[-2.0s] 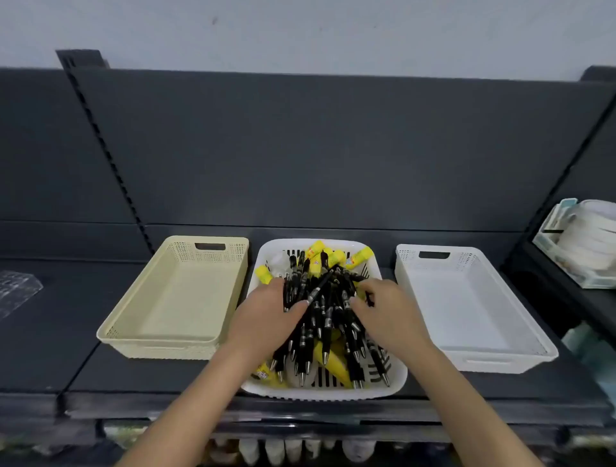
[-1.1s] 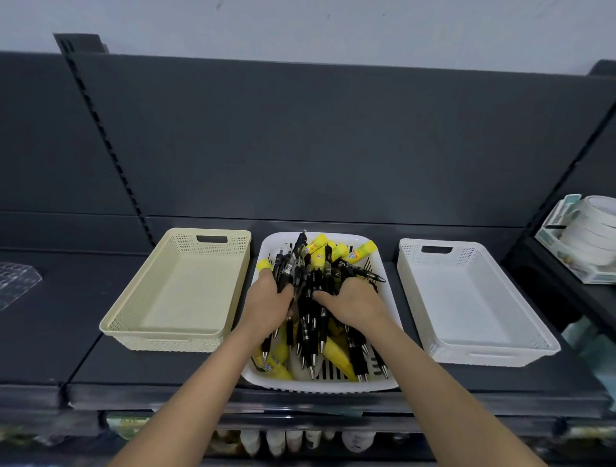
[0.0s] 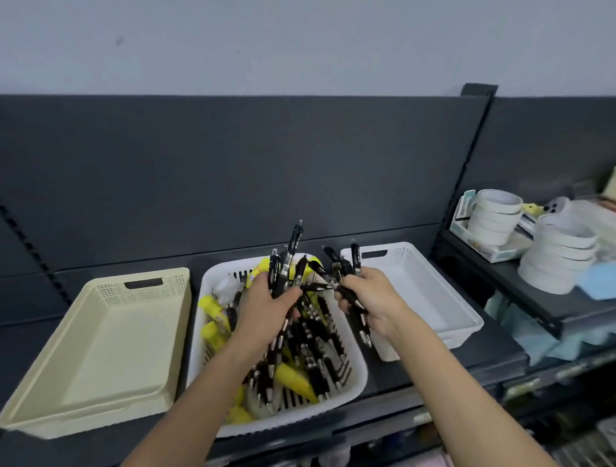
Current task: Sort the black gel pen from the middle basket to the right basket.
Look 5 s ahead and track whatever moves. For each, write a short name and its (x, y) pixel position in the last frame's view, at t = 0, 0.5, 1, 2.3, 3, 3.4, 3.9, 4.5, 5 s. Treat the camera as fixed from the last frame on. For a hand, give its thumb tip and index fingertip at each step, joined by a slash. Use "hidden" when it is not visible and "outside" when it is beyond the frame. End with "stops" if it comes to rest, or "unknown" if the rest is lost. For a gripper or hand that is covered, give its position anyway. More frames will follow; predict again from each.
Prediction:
bunch of black gel pens: (284, 279) (376, 278) (382, 300) (386, 297) (386, 297) (386, 297) hidden hidden hidden
bunch of black gel pens: (348, 289) (427, 278) (421, 292) (420, 300) (420, 300) (420, 300) hidden hidden hidden
bunch of black gel pens: hidden hidden hidden (258, 339) (250, 327) (277, 292) (375, 276) (389, 300) (382, 302)
bunch of black gel pens: hidden hidden hidden (308, 333) (308, 324) (336, 297) (421, 284) (420, 299) hidden
left hand: (296, 285)/(291, 282) (380, 279)/(375, 275) (378, 295)/(371, 288) (269, 329)/(245, 316) (253, 316)/(244, 320) (283, 283)/(282, 288) (377, 265)/(375, 268) (388, 283)/(373, 261) (354, 276)/(336, 257)
right hand: (343, 286)/(341, 283) (417, 278)/(415, 274) (414, 289)/(410, 295) (297, 322)/(303, 314) (299, 318)/(307, 320) (325, 278)/(317, 273) (408, 273)/(409, 272) (416, 286)/(417, 286) (380, 275)/(375, 275)

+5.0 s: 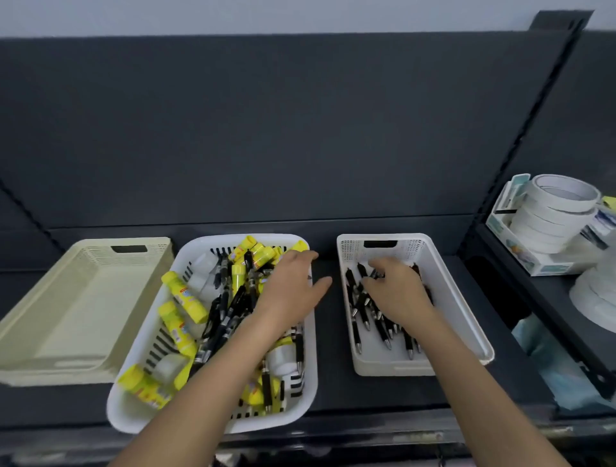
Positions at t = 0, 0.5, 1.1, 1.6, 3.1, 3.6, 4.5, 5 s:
bunch of black gel pens: (221, 327) (220, 334) (201, 335) (188, 327) (343, 267) (374, 289) hidden hidden
bunch of black gel pens: hidden (262, 330) (262, 330) (248, 329) (404, 265) (430, 281) hidden hidden
left hand: (330, 273)/(317, 246) (249, 319)/(218, 310) (223, 320)/(209, 326) (208, 321)/(209, 309) (359, 252)/(350, 250) (389, 268)/(379, 261) (310, 254)/(301, 237) (227, 270)/(213, 266)
right hand: (367, 276)/(362, 273) (296, 284)/(294, 268) (269, 308)/(274, 309) (221, 312)/(254, 322) (395, 260)/(388, 252) (417, 266)/(419, 266) (337, 259)/(338, 248) (289, 255)/(297, 260)

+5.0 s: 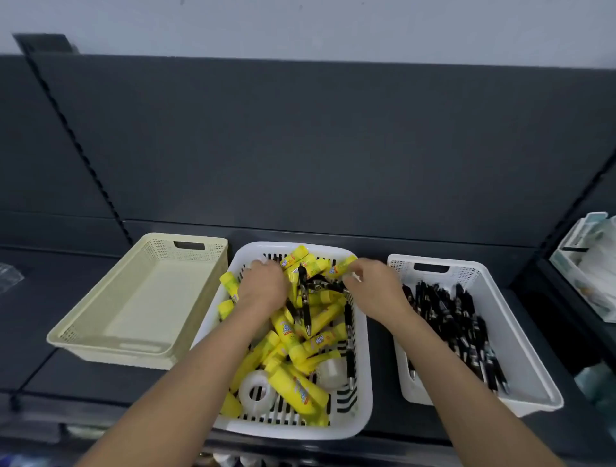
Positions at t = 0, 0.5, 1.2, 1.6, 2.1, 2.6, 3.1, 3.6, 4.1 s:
bunch of black gel pens: (281, 288) (280, 290) (278, 292) (279, 294) (283, 292) (279, 286) (335, 296) (353, 285) (423, 330)
bunch of black gel pens: (327, 285) (309, 288) (313, 285) (320, 290) (326, 286) (320, 287) (365, 278) (418, 291) (470, 326)
left hand: (282, 276)/(268, 271) (268, 293)/(265, 290) (274, 302)/(269, 300) (291, 315)/(272, 311) (295, 318)/(278, 311) (278, 306)/(272, 314) (333, 331)/(337, 334) (353, 311)/(353, 310) (435, 314)/(439, 310)
right hand: (347, 269)/(352, 275) (303, 282)/(328, 294) (319, 305)/(319, 312) (326, 304)/(327, 313) (333, 294)/(332, 307) (313, 292)/(313, 285) (385, 281)/(373, 274) (444, 297)/(433, 285) (499, 321)/(482, 309)

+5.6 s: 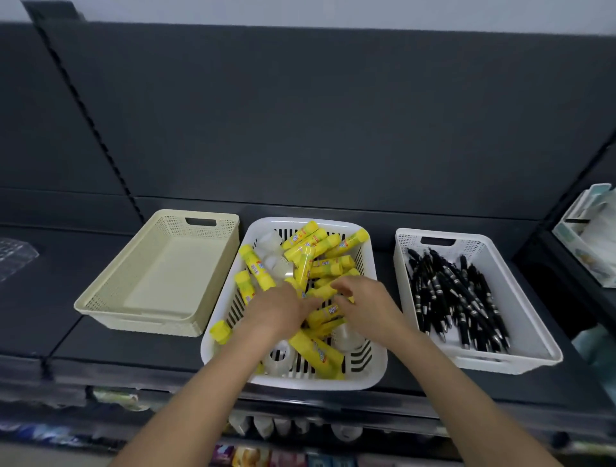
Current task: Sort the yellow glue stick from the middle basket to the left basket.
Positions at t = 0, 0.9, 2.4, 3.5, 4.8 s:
bunch of yellow glue sticks: (279, 308) (292, 264) (162, 266) (153, 265) (153, 265)
bunch of yellow glue sticks: (325, 303) (326, 301) (213, 257) (168, 281) (168, 281)
bunch of yellow glue sticks: hidden hidden hidden (252, 278) (266, 274)
bunch of yellow glue sticks: hidden hidden hidden (283, 293) (296, 295)
left hand: (319, 298)/(289, 301) (295, 271)/(286, 277) (171, 269)/(168, 267) (255, 274)/(263, 243) (266, 289)/(254, 272)
right hand: (337, 291)/(329, 281) (338, 305)/(327, 291) (194, 257)/(191, 256) (282, 243)/(276, 235) (314, 311)/(308, 296)

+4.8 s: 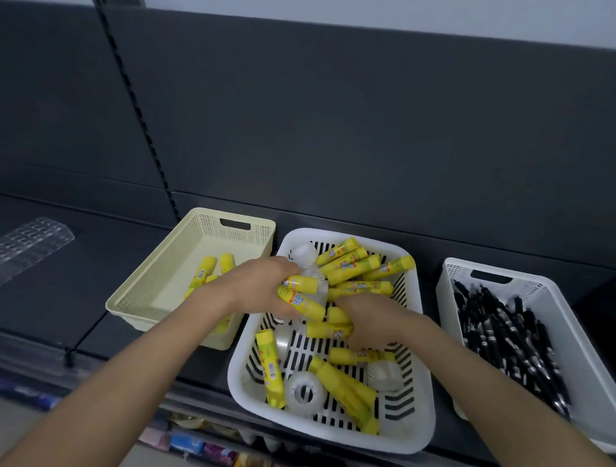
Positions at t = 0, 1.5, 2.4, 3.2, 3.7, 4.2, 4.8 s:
bunch of yellow glue sticks: (301, 295) (192, 279) (224, 293) (224, 293) (224, 293) (224, 293) hidden
bunch of yellow glue sticks: (332, 323) (222, 234) (234, 266) (234, 266) (234, 266) (234, 266) hidden
bunch of yellow glue sticks: (346, 262) (346, 262) (332, 264) (348, 258) (380, 240) (384, 239) (294, 224)
bunch of yellow glue sticks: (361, 356) (361, 356) (361, 356) (361, 356) (370, 342) (373, 325) (256, 252)
left hand: (302, 313)/(291, 292) (194, 266)/(192, 243) (318, 305)/(326, 280) (340, 309)/(343, 289) (364, 342)/(370, 295) (350, 328)/(363, 313) (238, 263)/(238, 254)
right hand: (348, 341)/(343, 323) (222, 247)/(233, 239) (344, 273)/(334, 250) (354, 274)/(364, 263) (373, 256)/(386, 247) (377, 254)/(381, 253) (296, 242)/(306, 230)

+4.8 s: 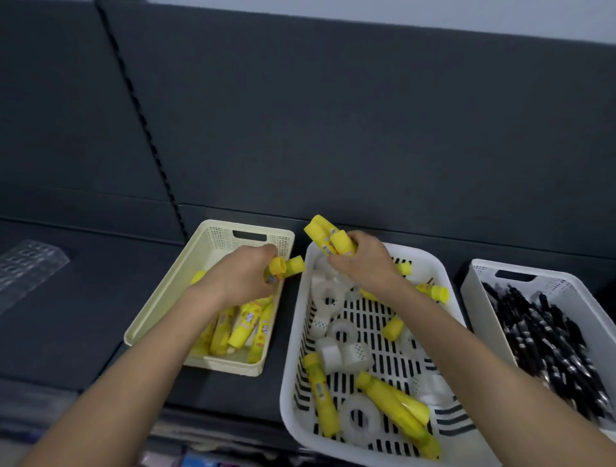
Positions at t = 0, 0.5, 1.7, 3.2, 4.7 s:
bunch of yellow glue sticks: (330, 238) (240, 244) (225, 271) hidden hidden
bunch of yellow glue sticks: (283, 267) (206, 318) (205, 301) (205, 301) hidden
bunch of yellow glue sticks: (397, 409) (397, 409) (397, 409) (469, 305) (258, 265)
bunch of yellow glue sticks: (321, 393) (321, 393) (321, 393) (407, 285) (206, 282)
left hand: (266, 281)/(266, 272) (218, 298)/(217, 290) (308, 325)/(313, 307) (398, 295)/(399, 289) (213, 285)/(200, 286)
right hand: (328, 255)/(336, 241) (251, 260)/(259, 246) (331, 288)/(332, 278) (458, 291)/(456, 278) (239, 257)/(240, 255)

